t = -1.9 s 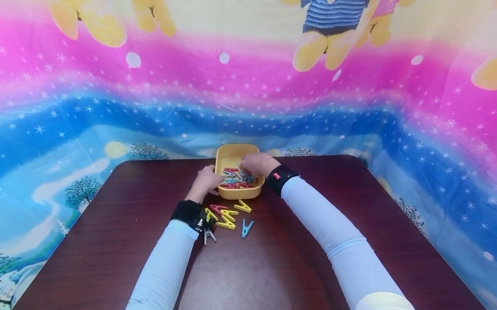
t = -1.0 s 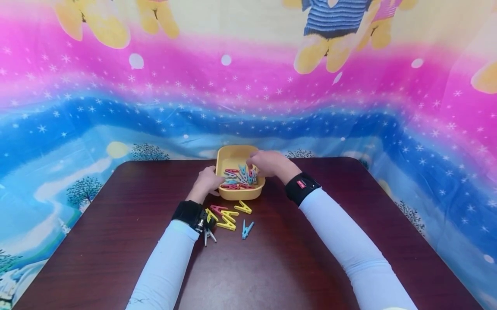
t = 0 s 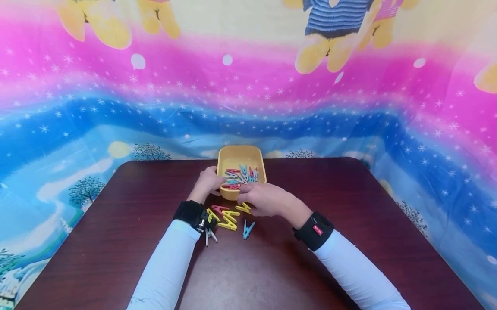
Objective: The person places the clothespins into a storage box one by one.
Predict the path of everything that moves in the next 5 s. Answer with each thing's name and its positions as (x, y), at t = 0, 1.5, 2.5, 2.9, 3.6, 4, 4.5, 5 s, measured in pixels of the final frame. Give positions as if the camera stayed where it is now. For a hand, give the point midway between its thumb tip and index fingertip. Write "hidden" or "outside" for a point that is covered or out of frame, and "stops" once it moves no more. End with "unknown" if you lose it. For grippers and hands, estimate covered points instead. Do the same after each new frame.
blue clothespin: (248, 230) (246, 229) (247, 227) (247, 217) (246, 175) (246, 167) (245, 169) (244, 175)
right hand: (246, 211) (247, 235) (248, 233) (249, 224) (245, 178) (248, 168) (247, 169) (244, 171)

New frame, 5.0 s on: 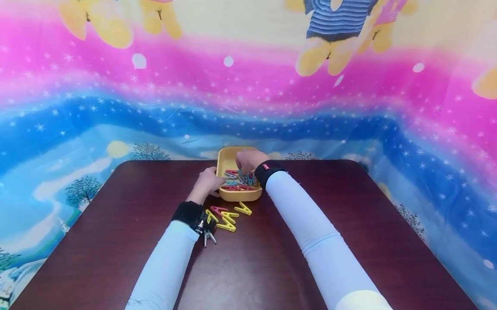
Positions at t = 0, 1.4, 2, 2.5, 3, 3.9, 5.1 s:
yellow clothespin: (243, 209) (243, 209) (243, 209) (243, 209) (243, 209) (246, 220) (245, 218)
right hand: (244, 172) (241, 168) (248, 175) (249, 197) (241, 211) (248, 223) (245, 223)

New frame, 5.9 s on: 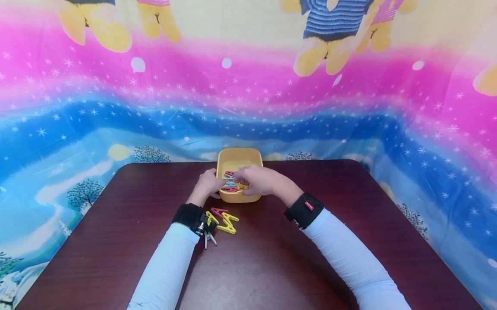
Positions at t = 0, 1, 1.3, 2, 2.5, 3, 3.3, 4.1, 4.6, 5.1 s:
yellow clothespin: (242, 185) (247, 164) (248, 162) (249, 166) stops
right hand: (242, 190) (248, 159) (249, 158) (249, 158) (249, 157) (247, 157) (245, 161) (228, 206) (228, 218) (235, 219)

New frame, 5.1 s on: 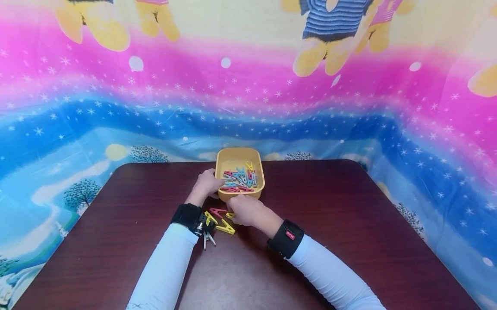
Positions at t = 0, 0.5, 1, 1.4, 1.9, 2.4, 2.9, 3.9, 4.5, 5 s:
yellow clothespin: (231, 215) (232, 217) (232, 219) (233, 219) (233, 214) (238, 193) (247, 158) (247, 165) stops
right hand: (234, 219) (235, 222) (236, 224) (236, 225) (235, 220) (239, 196) (248, 160) (247, 162) (241, 160) (233, 181)

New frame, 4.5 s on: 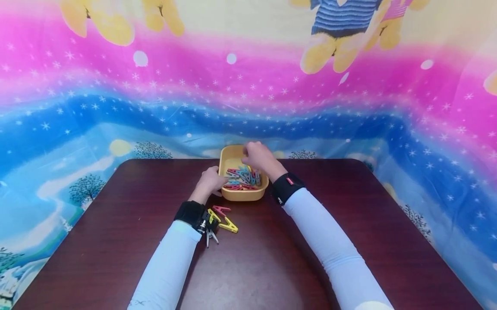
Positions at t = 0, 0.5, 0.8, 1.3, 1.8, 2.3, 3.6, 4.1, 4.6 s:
yellow clothespin: (228, 226) (228, 226) (228, 226) (228, 226) (225, 227) (227, 227) (230, 216) (236, 179) (246, 163)
right hand: (246, 158) (237, 180) (230, 195) (228, 225) (227, 227) (228, 228) (234, 219) (241, 181) (250, 164)

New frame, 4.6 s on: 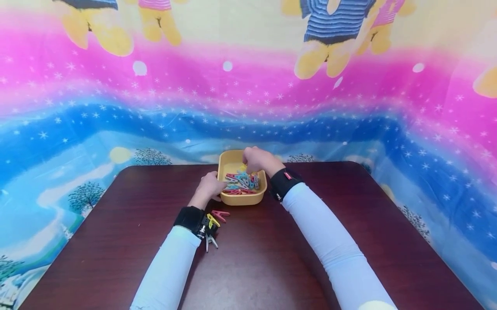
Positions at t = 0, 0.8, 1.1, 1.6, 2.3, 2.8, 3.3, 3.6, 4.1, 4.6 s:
left hand: (225, 181) (225, 181) (226, 181) (225, 181) (225, 181) (225, 181) (224, 179) (218, 166) (218, 230) (217, 246)
right hand: (248, 168) (247, 164) (245, 164) (245, 159) (263, 169) (261, 181) (264, 175) stops

